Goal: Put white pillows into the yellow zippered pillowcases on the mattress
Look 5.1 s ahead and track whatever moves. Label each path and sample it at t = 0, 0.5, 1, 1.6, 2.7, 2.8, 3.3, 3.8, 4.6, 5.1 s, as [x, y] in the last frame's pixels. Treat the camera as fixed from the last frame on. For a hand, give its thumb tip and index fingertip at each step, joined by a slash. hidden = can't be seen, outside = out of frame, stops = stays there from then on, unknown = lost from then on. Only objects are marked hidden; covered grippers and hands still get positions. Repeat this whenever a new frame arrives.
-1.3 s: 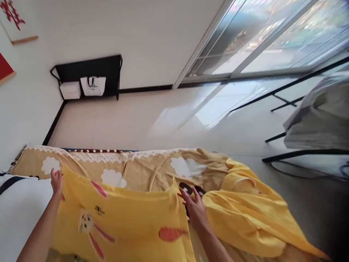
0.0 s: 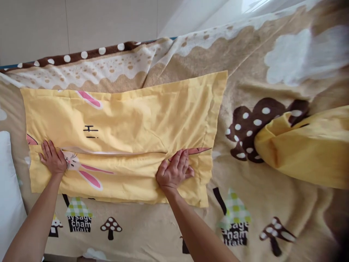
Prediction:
yellow bunny-print pillowcase: [123, 140] [120, 137] [124, 137] [123, 150] stops
left hand: [60, 150]/[49, 141] [51, 172]/[42, 162] [31, 189]/[31, 189] [57, 203]/[45, 195] [63, 186]/[53, 177] [63, 187]/[53, 178] [111, 136]/[113, 121] [75, 123]/[67, 110] stops
right hand: [164, 160]/[179, 149] [168, 171]/[175, 158] [195, 198]/[206, 198] [170, 201]/[196, 196] [119, 131]/[126, 117] [123, 129]/[130, 115] [122, 132]/[129, 117] [124, 134]/[129, 118] [191, 116]/[198, 104] [162, 142]/[167, 131]

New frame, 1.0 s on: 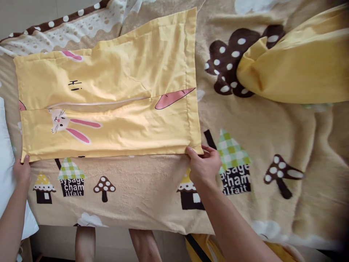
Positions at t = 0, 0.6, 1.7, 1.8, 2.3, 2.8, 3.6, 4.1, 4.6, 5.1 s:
left hand: [27, 156]/[27, 158] [49, 156]/[36, 146] [57, 151]/[47, 142] [57, 152]/[47, 143] [97, 92]/[98, 78] [65, 87]/[57, 77] [64, 87]/[56, 78] [64, 88]/[56, 78] [63, 88]/[56, 77] [62, 86]/[54, 74]
right hand: [185, 145]/[197, 145] [157, 143]/[179, 128] [104, 86]/[109, 74] [108, 85]/[113, 72] [108, 90]/[112, 74] [110, 92]/[113, 76] [169, 63]/[176, 55] [147, 96]/[152, 87] [160, 159]/[172, 148] [169, 157]/[187, 159]

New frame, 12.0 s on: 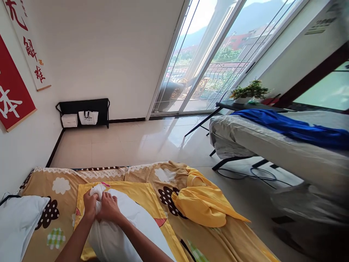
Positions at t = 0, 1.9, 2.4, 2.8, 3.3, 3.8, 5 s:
yellow bunny-print pillowcase: [134, 198] [118, 220] [108, 213] [105, 208] [101, 202] stops
white pillow with navy stripe: [125, 229] hidden [150, 212] [153, 224] [155, 228] [154, 233] [163, 228]
left hand: [98, 195]/[98, 194] [116, 230]/[117, 223] [107, 233]/[106, 222] unknown

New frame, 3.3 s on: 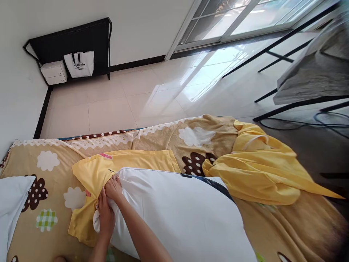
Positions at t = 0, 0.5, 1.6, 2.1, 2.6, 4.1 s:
yellow bunny-print pillowcase: [95, 182] [94, 180] [96, 184] [98, 185] [107, 179] [112, 189]
white pillow with navy stripe: [177, 217] [173, 220] [193, 221] [188, 226] [190, 231] [191, 228]
left hand: [106, 207]/[103, 189] [106, 207]/[102, 188] [119, 246]/[117, 238] [116, 252]/[115, 242] [106, 192]/[107, 194] [138, 188]/[141, 190]
right hand: [105, 185]/[103, 179] [126, 255]/[108, 235] [109, 207]/[106, 208] [134, 171]/[131, 169] [124, 199]/[127, 198] [130, 197]/[126, 198]

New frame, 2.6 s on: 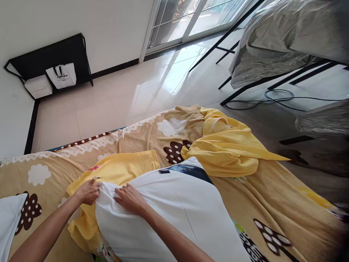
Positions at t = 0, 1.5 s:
yellow bunny-print pillowcase: [95, 182] [99, 190]
left hand: [96, 194]/[97, 197] [123, 184]/[126, 186]

